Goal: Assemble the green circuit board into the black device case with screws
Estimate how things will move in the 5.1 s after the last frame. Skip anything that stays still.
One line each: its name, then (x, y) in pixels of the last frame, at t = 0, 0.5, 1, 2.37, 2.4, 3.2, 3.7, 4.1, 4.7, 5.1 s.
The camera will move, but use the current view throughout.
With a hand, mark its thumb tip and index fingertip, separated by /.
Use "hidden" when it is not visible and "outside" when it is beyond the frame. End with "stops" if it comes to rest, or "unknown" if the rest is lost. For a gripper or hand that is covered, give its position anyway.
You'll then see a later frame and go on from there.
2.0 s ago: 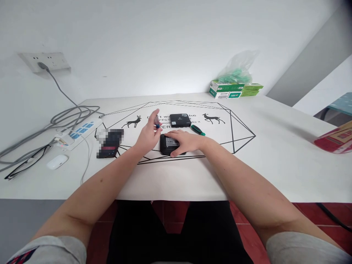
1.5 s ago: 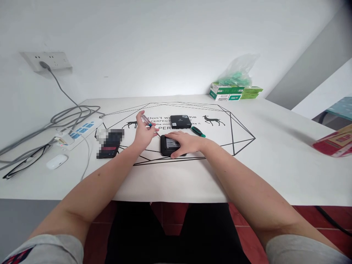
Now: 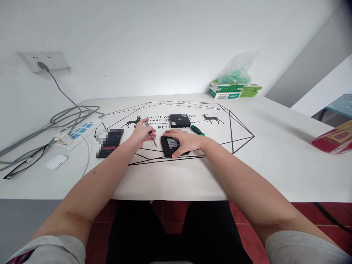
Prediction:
small red and blue screwdriver: (151, 133) (148, 132) (144, 131) stops
green and black screwdriver: (198, 131) (198, 131) (198, 131) (198, 131) (198, 131) (198, 131) (198, 131) (194, 127) (180, 123) (174, 126)
black case lid with metal plate: (172, 144) (170, 146) (170, 142) (175, 130) (175, 129) (177, 154) (171, 159) stops
black device case base: (168, 148) (167, 149) (168, 146) (177, 147) (177, 147) (170, 137) stops
green circuit board: hidden hidden hidden (177, 146) (177, 146) (169, 137) stops
left hand: (154, 130)/(149, 120) (150, 131)/(149, 124) (169, 157)/(169, 136) (170, 157)/(171, 137) (170, 157)/(170, 137) (164, 147)/(163, 134) (164, 147)/(163, 133) (164, 144)/(163, 131) (163, 140)/(162, 130) (145, 128)/(149, 127)
right hand: (173, 160)/(161, 136) (168, 158)/(159, 141) (169, 155)/(165, 138) (171, 140)/(169, 126) (173, 139)/(168, 125) (192, 164)/(183, 149) (181, 168)/(178, 151) (191, 134)/(194, 127) (178, 118)/(183, 114) (169, 126)/(172, 122)

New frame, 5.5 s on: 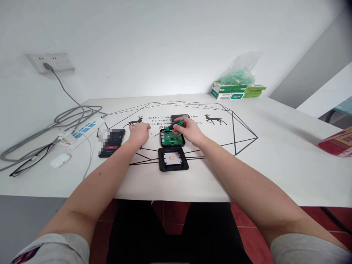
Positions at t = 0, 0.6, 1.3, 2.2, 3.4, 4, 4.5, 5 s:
green and black screwdriver: (175, 126) (176, 125) (196, 134) (203, 137) stops
black device case base: (173, 138) (173, 138) (173, 137) (171, 140) (172, 139) (169, 136) (167, 135) (166, 134)
green circuit board: (173, 139) (173, 139) (173, 137) (164, 137) (172, 132) (189, 125) (190, 132) (189, 136)
left hand: (146, 130)/(150, 130) (155, 135)/(155, 138) (166, 142)/(165, 135) (167, 145)/(167, 130) (167, 136)/(165, 134) (165, 143)/(160, 139) (163, 142)/(158, 139) (164, 140)/(162, 134)
right hand: (171, 126)/(174, 122) (171, 124)/(176, 120) (193, 128)/(195, 125) (164, 137)/(163, 138) (176, 128)/(181, 126) (194, 120)/(195, 115) (195, 128)/(193, 124) (194, 130)/(195, 127)

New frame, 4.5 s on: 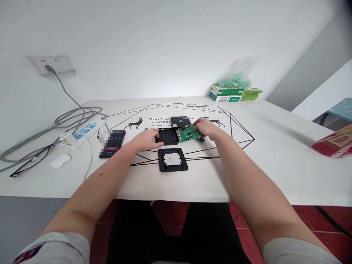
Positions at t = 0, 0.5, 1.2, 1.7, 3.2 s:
green and black screwdriver: (202, 139) (202, 139) (201, 129) (169, 131) (169, 133)
green circuit board: (189, 133) (189, 137) (180, 135) stops
left hand: (164, 144)/(158, 140) (164, 141)/(162, 135) (166, 170)/(164, 157) (167, 168)/(164, 154) (167, 167)/(166, 155)
right hand: (195, 130)/(192, 126) (193, 132)/(195, 129) (197, 127)/(198, 121) (166, 131)/(167, 119) (166, 132)/(166, 120)

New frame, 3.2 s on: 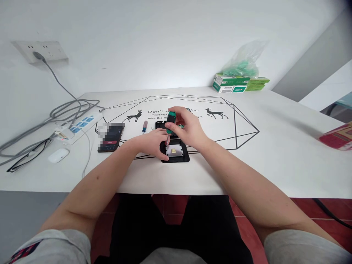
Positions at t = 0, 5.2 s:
right hand: (166, 124)/(166, 111) (174, 117)/(172, 114)

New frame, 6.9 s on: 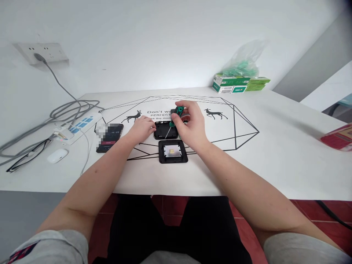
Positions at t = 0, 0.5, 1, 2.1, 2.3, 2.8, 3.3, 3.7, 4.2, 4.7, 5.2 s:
green and black screwdriver: (175, 118) (175, 122) (169, 129) (170, 131) (170, 131) (170, 131) (170, 130) (165, 136) stops
left hand: (156, 129)/(156, 131) (165, 139)/(167, 133) (165, 159)/(169, 143) (165, 158)/(167, 145) (165, 158)/(167, 145) stops
right hand: (173, 115)/(174, 106) (172, 118)/(171, 110) (166, 128)/(162, 121) (162, 129)/(163, 122) (162, 129)/(163, 122) (161, 130)/(163, 121) (160, 130)/(163, 120) (161, 134)/(156, 127) (167, 124)/(158, 123) (163, 135)/(167, 125) (168, 125)/(156, 122)

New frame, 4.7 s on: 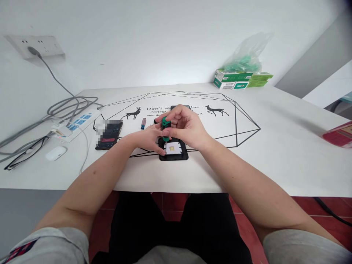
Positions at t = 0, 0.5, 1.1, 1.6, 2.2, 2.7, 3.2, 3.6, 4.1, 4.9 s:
right hand: (163, 132)/(167, 122) (168, 122)/(156, 119) (164, 127)/(170, 119) (169, 120)/(164, 119) (166, 123)/(161, 117) (171, 118)/(164, 120) (167, 122)/(161, 118) (172, 116)/(164, 119) (167, 122)/(166, 115) (162, 124)/(168, 111)

